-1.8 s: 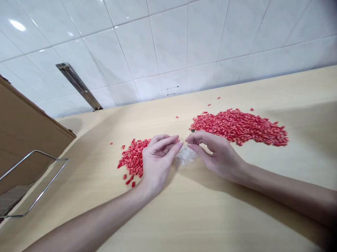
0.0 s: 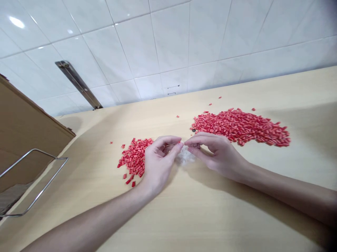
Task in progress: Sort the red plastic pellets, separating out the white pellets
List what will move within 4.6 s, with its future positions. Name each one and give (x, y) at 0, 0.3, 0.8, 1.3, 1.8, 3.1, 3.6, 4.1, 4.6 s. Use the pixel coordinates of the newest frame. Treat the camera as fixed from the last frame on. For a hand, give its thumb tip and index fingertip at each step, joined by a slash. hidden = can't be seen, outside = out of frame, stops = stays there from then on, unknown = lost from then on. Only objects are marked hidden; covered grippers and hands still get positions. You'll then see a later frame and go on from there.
right hand: (191, 148)/(184, 149) (191, 147)/(186, 148) (193, 145)/(185, 144) (191, 146)/(189, 142) (191, 150)/(188, 141) (192, 150)/(197, 132) (192, 151)/(197, 134) stops

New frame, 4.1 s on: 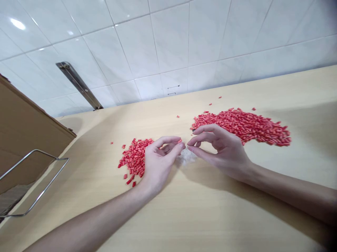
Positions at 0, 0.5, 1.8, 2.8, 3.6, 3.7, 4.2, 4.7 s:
small red plastic pellet: (180, 141) (181, 141) (186, 146) (187, 146) (187, 145) (187, 145) (198, 131) hidden
left hand: (187, 144)/(182, 139) (187, 144)/(182, 139) (188, 145)/(187, 141) (189, 147)/(188, 143) (189, 147)/(189, 144) (189, 148)/(189, 144) (184, 143)/(181, 134) (162, 133)/(166, 130)
right hand: (192, 149)/(195, 136) (193, 147)/(195, 135) (192, 147)/(197, 136) (192, 149)/(197, 143) (192, 149)/(198, 144) (192, 149)/(198, 144) (199, 132)/(205, 129) (188, 162)/(180, 156)

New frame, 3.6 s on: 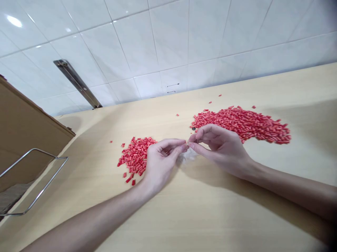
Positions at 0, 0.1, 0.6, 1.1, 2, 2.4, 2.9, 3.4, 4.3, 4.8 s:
small red plastic pellet: (187, 143) (187, 144) (198, 130) hidden hidden hidden hidden hidden hidden hidden
small red plastic pellet: hidden hidden hidden (169, 163) (181, 166) (187, 142) (174, 135) (174, 133) (179, 137) (179, 138)
left hand: (189, 146)/(188, 142) (189, 146)/(188, 143) (184, 142)/(181, 133) (161, 132)/(165, 129) (170, 134)/(170, 132) (190, 145)/(189, 142) (177, 136)/(175, 135) (176, 136)/(176, 132) (181, 139)/(178, 135) (181, 139)/(178, 135)
right hand: (192, 147)/(198, 142) (192, 147)/(198, 142) (199, 130)/(205, 127) (188, 160)/(179, 155) (189, 163)/(181, 166) (192, 145)/(198, 143) (186, 162)/(182, 136) (188, 151)/(182, 147) (190, 147)/(187, 147) (189, 146)/(187, 146)

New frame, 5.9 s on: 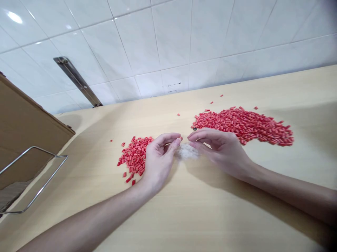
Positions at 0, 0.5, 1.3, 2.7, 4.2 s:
small red plastic pellet: (181, 138) (182, 139) (185, 140) (186, 142) (189, 144)
left hand: (183, 139)/(182, 135) (185, 142)/(186, 135) (187, 144)/(188, 136) (190, 145)/(188, 139) (191, 148)/(192, 143)
right hand: (192, 144)/(190, 143) (194, 144)/(189, 140) (192, 145)/(193, 142) (193, 143)/(196, 136) (192, 148)/(203, 145)

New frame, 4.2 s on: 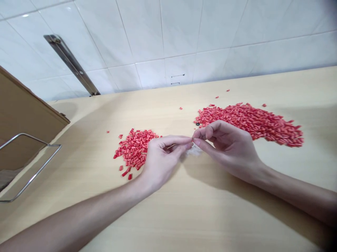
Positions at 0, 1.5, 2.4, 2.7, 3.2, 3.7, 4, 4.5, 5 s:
small red plastic pellet: (192, 140) (190, 138) (212, 120) hidden hidden hidden hidden hidden hidden
left hand: (193, 144)/(195, 139) (193, 143)/(185, 128) (169, 149)/(185, 127) (169, 149)/(186, 126) (174, 148)/(189, 129) (172, 150)/(193, 133) (173, 150)/(194, 134) (179, 144)/(196, 135) (186, 137)/(184, 133)
right hand: (196, 144)/(208, 141) (196, 139)/(201, 134) (213, 119)/(217, 115) (204, 128)/(205, 123) (196, 141)/(193, 135) (194, 146)/(188, 147) (198, 139)/(193, 140) (197, 141)/(193, 142) (194, 139)/(192, 141)

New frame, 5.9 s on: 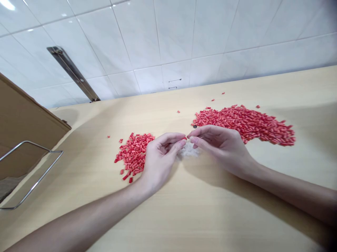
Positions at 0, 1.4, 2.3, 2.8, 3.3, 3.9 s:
left hand: (187, 142)/(186, 137) (188, 142)/(190, 139) (189, 143)/(191, 140) (187, 143)/(189, 140) (181, 137)/(185, 135) (189, 143)/(188, 139)
right hand: (191, 139)/(191, 137) (192, 145)/(194, 137) (193, 146)/(195, 137) (191, 147)/(191, 137) (190, 145)/(191, 136) (192, 144)/(188, 134)

